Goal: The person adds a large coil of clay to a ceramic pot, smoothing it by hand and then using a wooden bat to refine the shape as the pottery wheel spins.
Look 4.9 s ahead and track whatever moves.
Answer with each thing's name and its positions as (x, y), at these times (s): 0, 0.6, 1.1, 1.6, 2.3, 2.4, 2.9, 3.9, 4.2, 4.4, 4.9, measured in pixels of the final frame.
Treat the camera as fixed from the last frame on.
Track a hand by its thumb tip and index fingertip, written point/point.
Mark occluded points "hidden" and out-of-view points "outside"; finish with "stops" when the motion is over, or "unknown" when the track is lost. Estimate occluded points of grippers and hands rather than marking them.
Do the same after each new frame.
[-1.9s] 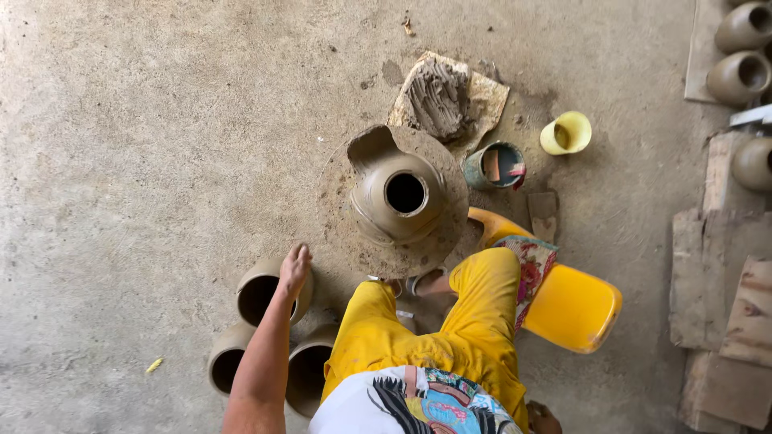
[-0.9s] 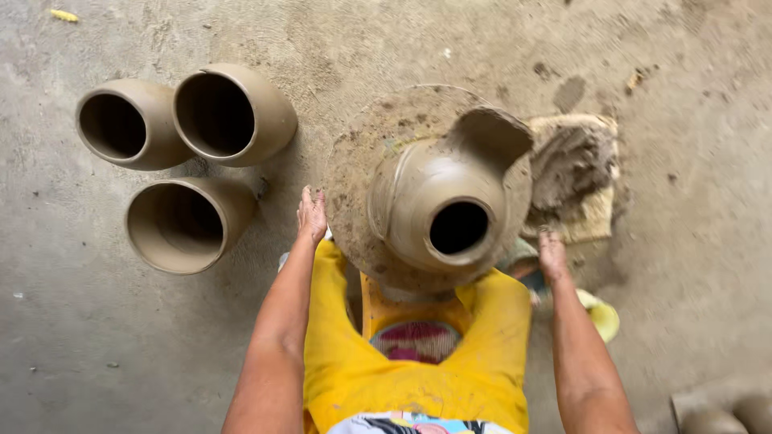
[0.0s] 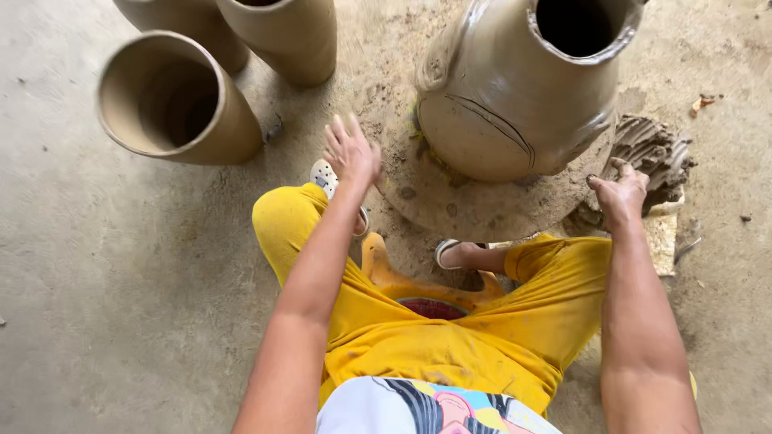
clay pot with sculpted wings and tail: (519, 84) (523, 94) (509, 70) (523, 75) (516, 92) (516, 92) (517, 76) (524, 90) (511, 87) (510, 74) (507, 56)
round pottery wheel: (482, 127) (486, 148) (477, 127) (484, 134) (482, 140) (482, 140) (482, 140) (482, 140) (482, 140) (479, 127) (484, 112)
left hand: (378, 146)/(346, 119) (398, 221)/(377, 161) (388, 171)/(338, 157) (385, 179)/(338, 177) (399, 124)/(373, 104) (390, 70)/(394, 59) (386, 28)/(409, 29) (418, 32)/(431, 41) (367, 127)/(333, 119) (412, 191)/(373, 194) (382, 148)/(340, 147)
right hand: (592, 180)/(614, 168) (624, 205)/(631, 186) (551, 208)/(552, 196) (555, 185)/(556, 165) (606, 157)/(589, 149) (620, 148)/(591, 140) (580, 112)/(579, 87) (585, 139)/(569, 117) (623, 130)/(620, 129) (651, 132)/(641, 127) (682, 176)/(672, 164)

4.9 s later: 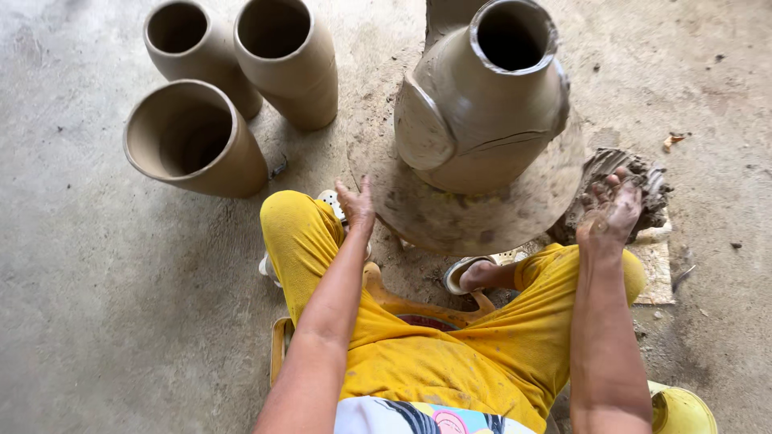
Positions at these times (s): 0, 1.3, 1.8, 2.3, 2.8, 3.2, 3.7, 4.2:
clay pot with sculpted wings and tail: (480, 99) (482, 112) (474, 100) (474, 120) (470, 110) stops
round pottery wheel: (464, 145) (456, 158) (448, 151) stops
left hand: (375, 177)/(337, 177) (362, 173)/(338, 179) (357, 108)/(353, 98) (379, 111)/(400, 102) (372, 112)/(360, 105) (365, 160)/(328, 139) (388, 161)/(385, 147) (391, 179)/(382, 137)
right hand: (634, 184)/(624, 174) (675, 280)/(656, 266) (565, 156)/(544, 153) (559, 169)/(526, 160) (551, 162)/(527, 149) (567, 183)/(554, 176) (550, 172)/(522, 163) (550, 164)/(521, 158)

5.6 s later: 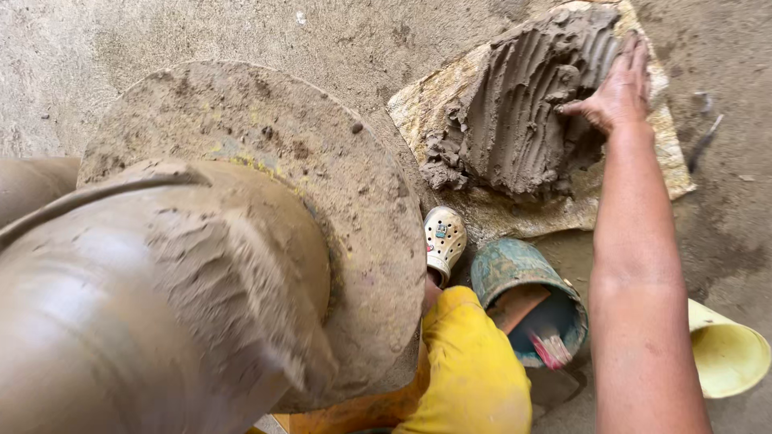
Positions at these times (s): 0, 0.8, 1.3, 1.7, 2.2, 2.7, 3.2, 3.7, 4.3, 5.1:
hand-sized lump of clay: hidden (567, 148) (567, 187) (536, 208) (468, 234) (472, 262) outside (330, 379) outside outside
left hand: (200, 381)/(180, 385) (221, 398)/(208, 391) (325, 414)/(329, 394) (519, 194)/(500, 162) (440, 220)/(479, 189) (434, 240)/(484, 214) outside/(391, 407) (274, 364)/(334, 339) outside outside
right hand: (559, 106)/(639, 35) (559, 167)/(564, 155) (561, 213)/(584, 174) (516, 283)/(517, 248) (534, 102)/(602, 35) (548, 104)/(575, 80) (516, 171)/(522, 159) outside outside outside

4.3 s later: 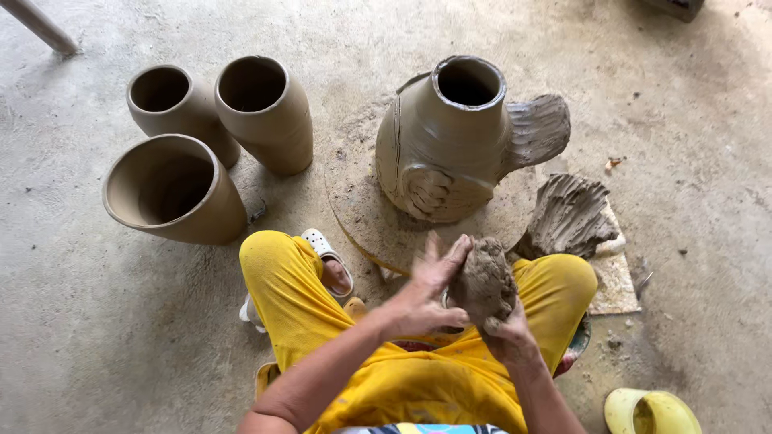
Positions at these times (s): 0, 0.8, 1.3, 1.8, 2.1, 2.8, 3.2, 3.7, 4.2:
hand-sized lump of clay: (485, 282) (436, 317) (458, 289) (473, 310) (470, 314) (409, 279) (460, 298) (465, 304) (447, 300)
left hand: (456, 305)/(456, 232) (447, 284)/(435, 262) (405, 245)/(447, 235) (465, 312)/(432, 240) (480, 325)/(454, 248) (384, 247)/(418, 241) (421, 267)/(467, 247) (474, 324)/(465, 225) (451, 261)/(440, 240)
right hand: (489, 320)/(482, 268) (430, 330)/(434, 322) (463, 308)/(472, 274) (477, 341)/(471, 298) (456, 328)/(457, 304) (536, 345)/(544, 293) (489, 304)/(484, 273) (460, 321)/(461, 289) (440, 309)/(436, 295)

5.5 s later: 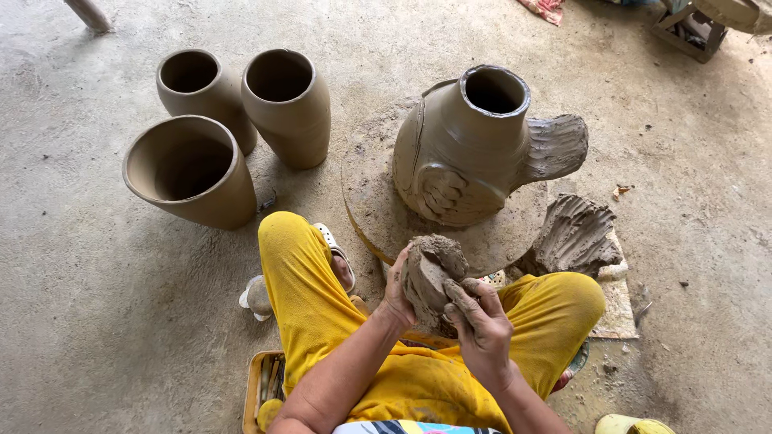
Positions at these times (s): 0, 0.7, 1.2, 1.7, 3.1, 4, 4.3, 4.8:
hand-sized lump of clay: (434, 281) (431, 278) (435, 282) (434, 283) (425, 271) (524, 302) (486, 278) (476, 259)
left hand: (409, 243)/(441, 243) (403, 242)/(437, 244) (417, 251)/(445, 252) (417, 251)/(444, 252) (397, 229)/(435, 230) (512, 271)/(544, 231) (503, 305)/(491, 240) (494, 280)/(454, 208)
right hand: (450, 305)/(451, 286) (435, 311)/(445, 283) (438, 315)/(442, 276) (434, 318)/(440, 285) (651, 352)/(677, 345) (511, 343)/(513, 271) (450, 304)/(485, 263) (456, 274)/(493, 256)

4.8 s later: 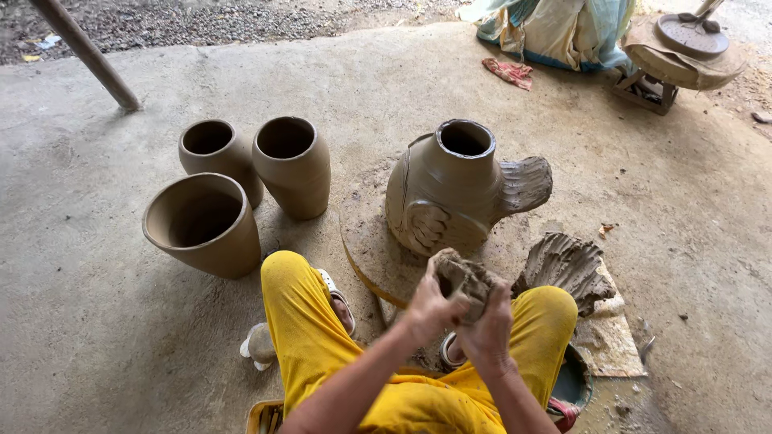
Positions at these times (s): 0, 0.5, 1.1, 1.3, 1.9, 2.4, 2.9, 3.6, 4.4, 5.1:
hand-sized lump of clay: (464, 285) (448, 292) (448, 292) (458, 299) (451, 289) (462, 274) (484, 266) (483, 268) (506, 249) (505, 247)
left hand: (479, 300)/(441, 238) (463, 289)/(454, 264) (463, 279)/(454, 263) (473, 294)/(461, 246) (471, 288)/(463, 271) (487, 300)/(462, 257) (495, 313)/(457, 237) (486, 330)/(465, 252) (500, 320)/(489, 264) (489, 316)/(479, 261)
right hand: (449, 302)/(481, 282) (472, 346)/(482, 277) (465, 323)/(468, 289) (456, 347)/(475, 279) (467, 357)/(494, 269) (442, 333)/(459, 308) (449, 312)/(465, 292) (473, 257)/(477, 225) (497, 235)/(517, 200) (489, 251)/(521, 200)

